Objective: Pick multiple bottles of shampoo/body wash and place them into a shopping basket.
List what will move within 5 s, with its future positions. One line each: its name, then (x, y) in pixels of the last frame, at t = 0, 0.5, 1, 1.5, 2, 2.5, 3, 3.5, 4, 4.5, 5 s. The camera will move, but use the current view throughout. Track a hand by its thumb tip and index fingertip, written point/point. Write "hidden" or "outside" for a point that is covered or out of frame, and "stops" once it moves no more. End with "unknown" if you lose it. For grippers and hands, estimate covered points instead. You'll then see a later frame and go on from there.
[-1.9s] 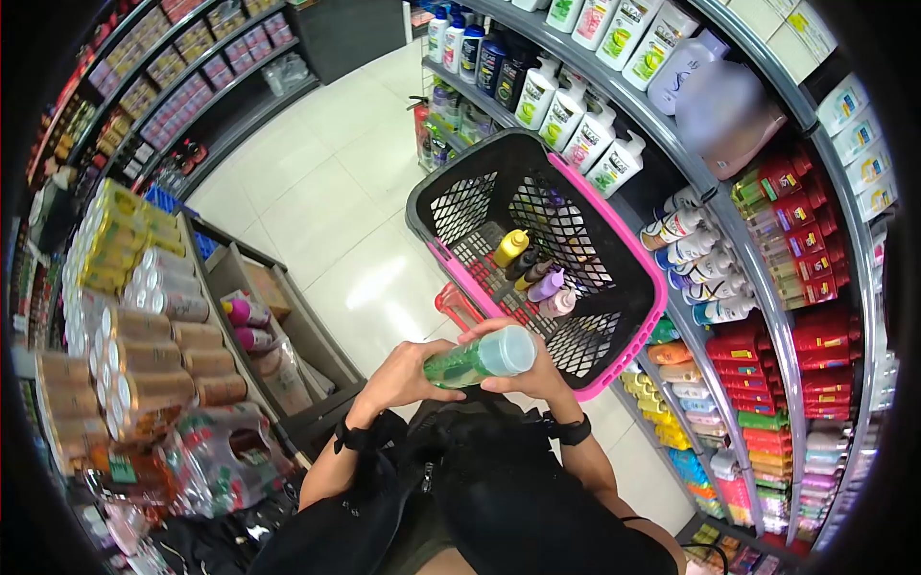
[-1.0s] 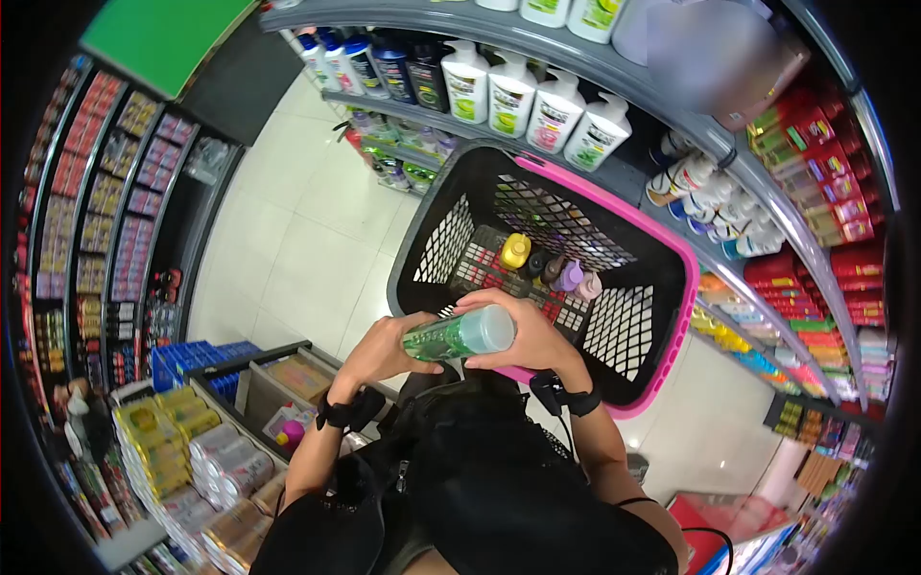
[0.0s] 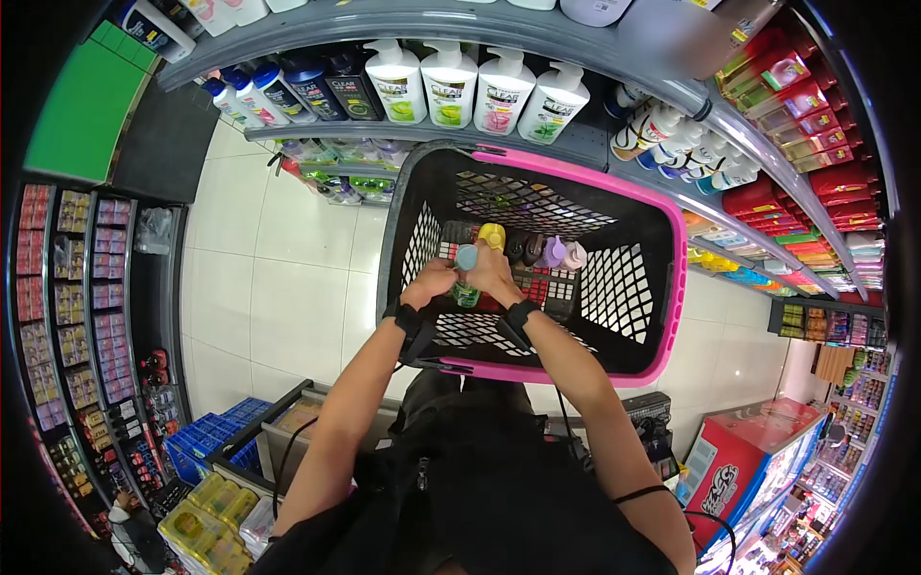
green bottle with pale blue cap: (466, 277) (462, 245) (463, 238) (463, 229) (467, 235) (471, 241) (471, 241) (471, 241) (471, 241) hidden hidden
left hand: (454, 274)/(459, 266) (456, 256)/(455, 245) (456, 259)/(462, 241) (449, 250)/(445, 243) (457, 247)/(450, 239) (415, 282)/(425, 264) (364, 367)/(373, 348) (520, 439)/(527, 416) (660, 465)/(662, 448) (715, 444)/(713, 433) (774, 410)/(770, 403)
right hand: (458, 268)/(478, 247) (461, 238)/(472, 225) (474, 225)/(480, 221) (462, 229)/(464, 220) (459, 235)/(471, 221) (485, 265)/(493, 253) (513, 368)/(520, 350) (582, 431)/(586, 420) (656, 461)/(655, 454) (689, 464)/(686, 460) (754, 435)/(751, 435)

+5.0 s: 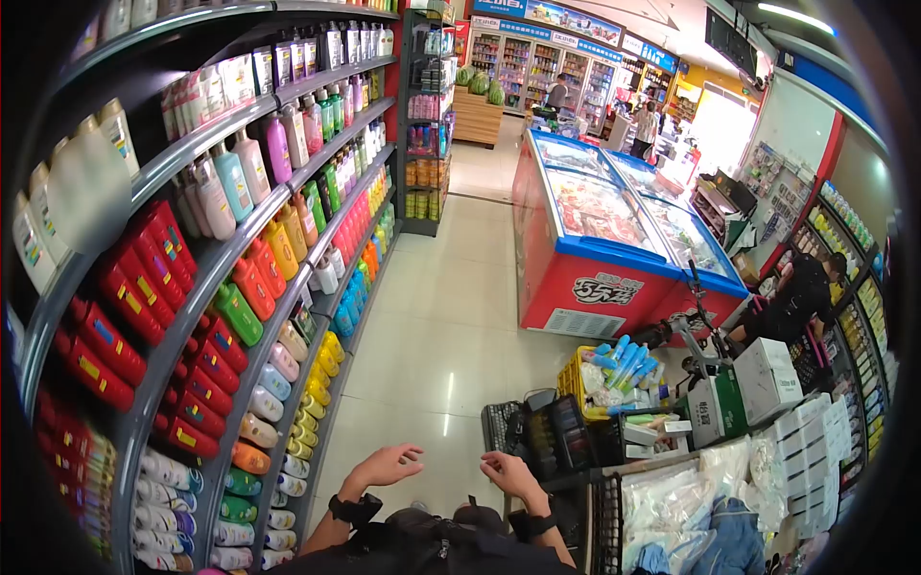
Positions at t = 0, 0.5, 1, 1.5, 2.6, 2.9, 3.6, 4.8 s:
left hand: (425, 470)/(425, 455) (409, 350)/(406, 345) (409, 257)/(406, 258) (395, 197)/(394, 199) (419, 141)/(417, 142) (411, 130)/(407, 132) (379, 105)/(375, 104) (378, 94)/(371, 91)
right hand: (483, 468)/(488, 461) (466, 361)/(467, 360) (447, 270)/(448, 273) (422, 210)/(424, 213) (446, 161)/(446, 165) (439, 156)/(438, 160) (397, 108)/(394, 110) (369, 84)/(359, 78)

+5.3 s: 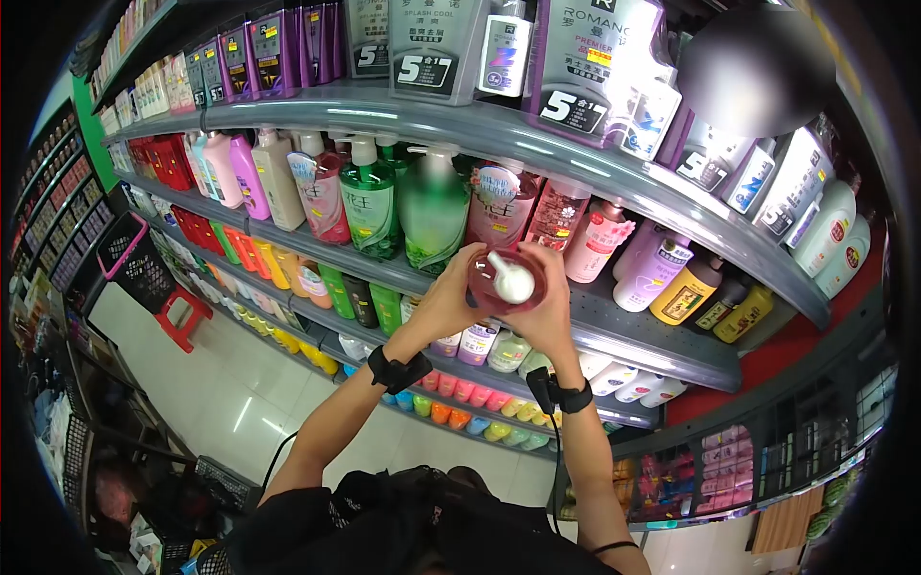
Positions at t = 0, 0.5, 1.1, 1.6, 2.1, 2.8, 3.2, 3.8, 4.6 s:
pink body wash bottle with white pump: (505, 279) (488, 302) (380, 363) (259, 381) (194, 341) (146, 316) (107, 312) (75, 305) (59, 290)
left hand: (496, 312)/(485, 247) (471, 312)/(464, 248) (341, 401)/(344, 329) (234, 426)/(237, 391) (176, 345)/(176, 336) (130, 306)/(134, 305) (90, 309)/(95, 308) (67, 295)/(69, 299) (50, 283)/(54, 283)
right hand: (492, 304)/(519, 250) (472, 316)/(489, 271) (333, 398)/(332, 325) (209, 387)/(215, 344) (158, 322)/(159, 308) (121, 293)/(124, 290) (85, 296)/(89, 293) (63, 289)/(65, 290) (49, 276)/(53, 272)

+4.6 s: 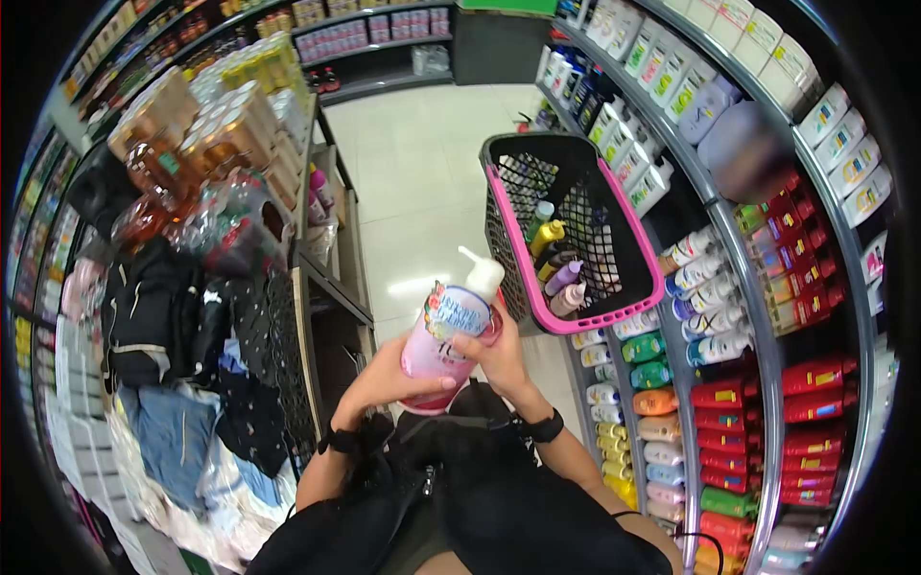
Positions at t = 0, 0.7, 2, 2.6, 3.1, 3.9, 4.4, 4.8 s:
pink body wash bottle with white pump: (446, 346) (407, 140) (516, 74) (556, 115) (566, 144) (531, 176) stops
left hand: (452, 379)/(445, 336) (407, 161)/(403, 154) (495, 75)/(515, 86) (530, 115)/(551, 122) (555, 139)/(566, 143) (535, 177)/(527, 175) (531, 181)/(522, 180) (529, 187)/(522, 184)
right hand: (451, 334)/(461, 297) (415, 131)/(422, 128) (515, 78)/(536, 94) (540, 115)/(567, 122) (552, 147)/(569, 157) (521, 181)/(534, 188) (527, 187)/(539, 181) (527, 192)/(540, 183)

